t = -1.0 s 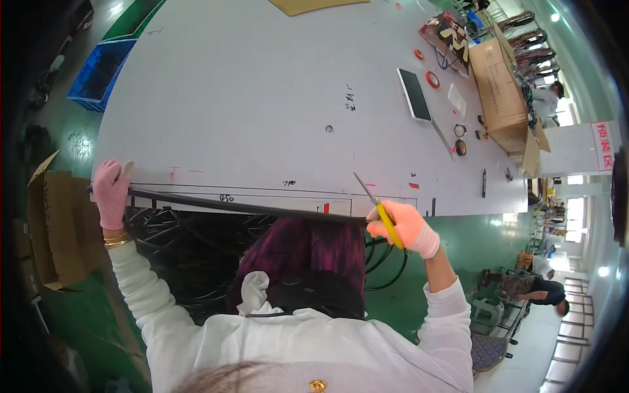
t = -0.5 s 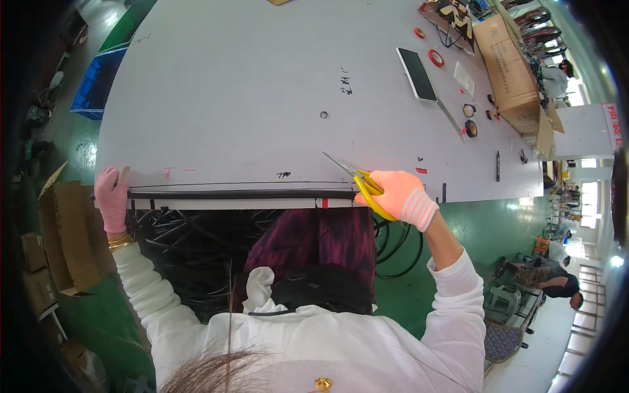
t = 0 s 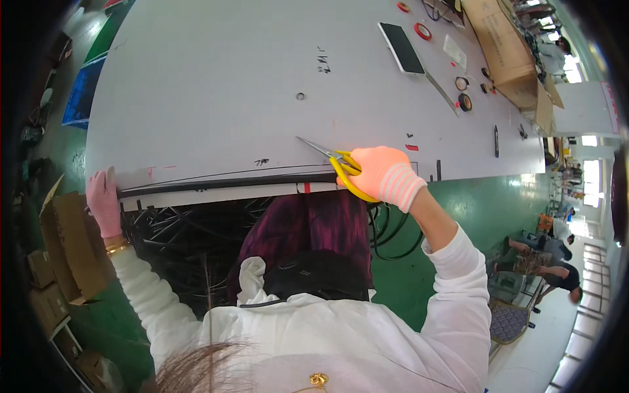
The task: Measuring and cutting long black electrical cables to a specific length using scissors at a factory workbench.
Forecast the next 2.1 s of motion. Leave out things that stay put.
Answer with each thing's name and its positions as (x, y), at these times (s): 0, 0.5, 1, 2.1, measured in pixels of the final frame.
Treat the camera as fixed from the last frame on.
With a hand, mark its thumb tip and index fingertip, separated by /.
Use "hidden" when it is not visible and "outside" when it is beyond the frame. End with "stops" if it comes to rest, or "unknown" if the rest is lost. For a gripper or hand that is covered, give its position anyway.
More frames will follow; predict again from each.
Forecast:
yellow-handled scissors: (339, 162) (335, 161) (340, 173) (337, 245)
long black cable: (244, 182) (240, 178) (238, 183) (328, 205)
left hand: (115, 172)/(110, 178) (327, 187)/(323, 170) (325, 189)/(320, 177) (330, 216)/(326, 207)
right hand: (341, 176)/(361, 171) (339, 172)/(355, 171) (346, 183)/(358, 176) (322, 258)/(323, 261)

